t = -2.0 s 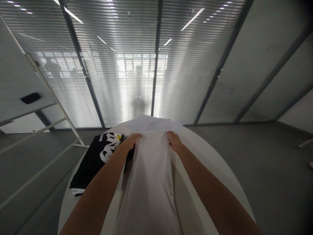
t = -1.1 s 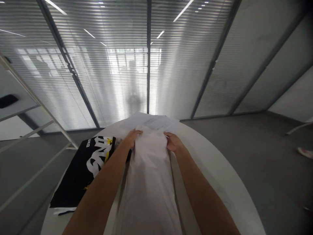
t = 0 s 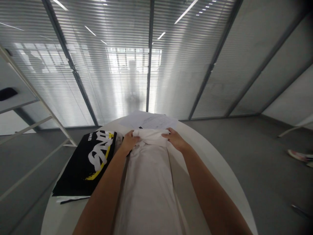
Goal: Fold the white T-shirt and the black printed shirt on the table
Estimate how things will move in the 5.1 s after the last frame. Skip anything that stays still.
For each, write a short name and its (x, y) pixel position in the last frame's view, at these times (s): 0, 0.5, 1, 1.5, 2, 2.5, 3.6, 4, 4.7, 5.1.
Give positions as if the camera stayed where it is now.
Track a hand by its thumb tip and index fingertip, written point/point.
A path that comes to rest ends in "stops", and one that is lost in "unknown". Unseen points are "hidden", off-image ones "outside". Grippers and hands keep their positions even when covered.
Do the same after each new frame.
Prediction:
white T-shirt: (148, 183) (149, 177) (150, 177) (148, 177) (150, 184) (149, 189) (147, 194) (146, 192) (148, 190) (147, 189)
left hand: (139, 138)/(140, 134) (143, 123)/(142, 121) (147, 125)/(145, 122) (143, 124)/(143, 121) (141, 137)/(147, 132) (139, 150)/(146, 145) (136, 154)/(141, 156) unknown
right hand: (163, 135)/(166, 131) (169, 125)/(169, 122) (178, 121)/(177, 119) (174, 126)/(170, 127) (173, 141)/(171, 139) (165, 151)/(158, 146) (170, 159)/(167, 160) (164, 144)/(168, 150) (169, 142)/(170, 144) (160, 147)/(160, 137)

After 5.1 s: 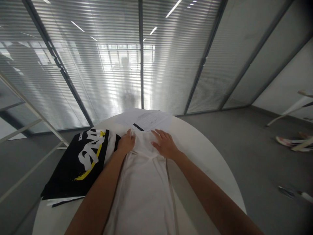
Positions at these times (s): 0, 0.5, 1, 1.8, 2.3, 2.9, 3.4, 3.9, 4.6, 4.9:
white T-shirt: (143, 185) (144, 184) (146, 183) (147, 182) (148, 181) (148, 180) (148, 182) (148, 182) (150, 190) (150, 192)
right hand: (154, 142)/(154, 132) (161, 140)/(166, 139) (162, 139)/(162, 137) (163, 137)/(163, 136) (163, 134)/(162, 134) (161, 135)/(161, 132) (161, 132)/(158, 130) (164, 134)/(159, 131) (173, 152)/(169, 154) (171, 157)/(167, 161)

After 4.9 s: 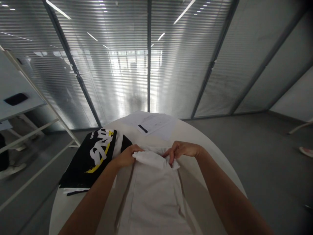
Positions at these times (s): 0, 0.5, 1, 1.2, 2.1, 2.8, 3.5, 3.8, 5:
white T-shirt: (154, 191) (155, 192) (154, 193) (154, 192) (155, 191) (155, 193) (155, 189) (155, 186) (149, 177)
left hand: (140, 158)/(146, 153) (130, 154)/(136, 158) (150, 165)/(151, 153) (144, 162)/(142, 152) (134, 156)/(134, 151) (140, 156)/(139, 155) (138, 156)/(137, 151) (134, 151)/(134, 149) (129, 163)/(132, 159)
right hand: (175, 159)/(171, 162) (172, 152)/(171, 156) (161, 165)/(162, 153) (167, 164)/(172, 153) (177, 156)/(177, 152) (171, 157)/(171, 157) (171, 153)/(171, 151) (173, 151)/(172, 148) (177, 166)/(169, 161)

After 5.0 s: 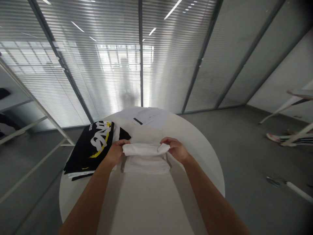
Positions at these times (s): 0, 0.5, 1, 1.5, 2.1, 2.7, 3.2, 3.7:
white T-shirt: (146, 157) (144, 158) (145, 158) (147, 160) (150, 175) (178, 152) (193, 139) (190, 136)
left hand: (128, 148)/(130, 145) (125, 146)/(128, 151) (140, 152)/(139, 143) (140, 151)/(135, 141) (143, 152)/(144, 146) (135, 152)/(137, 148) stops
right hand: (169, 147)/(162, 144) (163, 142)/(160, 140) (151, 152)/(151, 143) (156, 149)/(157, 147) (154, 157)/(156, 165) unknown

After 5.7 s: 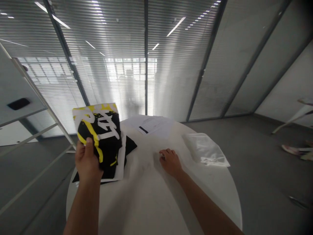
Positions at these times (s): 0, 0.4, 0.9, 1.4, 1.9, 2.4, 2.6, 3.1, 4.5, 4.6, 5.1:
black shirt with white and yellow print: (99, 139) (151, 175) (145, 174) (147, 177) (146, 176) (143, 183) (144, 181) (148, 186) (152, 171) (153, 169) (150, 128)
right hand: (162, 157)/(159, 153) (174, 152)/(172, 141) (153, 176)/(150, 159) (161, 157)/(157, 153) (156, 161)/(155, 152) (158, 166)/(154, 155) (166, 150)/(163, 145) (165, 148)/(160, 148) (191, 133)/(183, 135) (196, 124)/(185, 127) (201, 90)/(197, 96)

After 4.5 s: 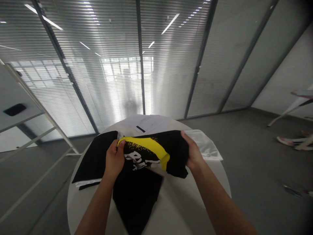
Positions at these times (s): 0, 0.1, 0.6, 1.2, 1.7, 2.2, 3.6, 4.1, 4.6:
black shirt with white and yellow print: (147, 168) (147, 166) (141, 128) (156, 177) (158, 178) (160, 168) (139, 101) (160, 174) (159, 182)
left hand: (124, 140)/(126, 144) (125, 133)/(128, 137) (118, 71)/(133, 80) (176, 107)/(184, 105) (150, 132)/(160, 120) (142, 161)/(143, 161) unknown
right hand: (181, 130)/(175, 132) (185, 122)/(175, 125) (186, 90)/(184, 95) (175, 108)/(168, 117) (167, 126)/(165, 110) (191, 92)/(185, 98) unknown

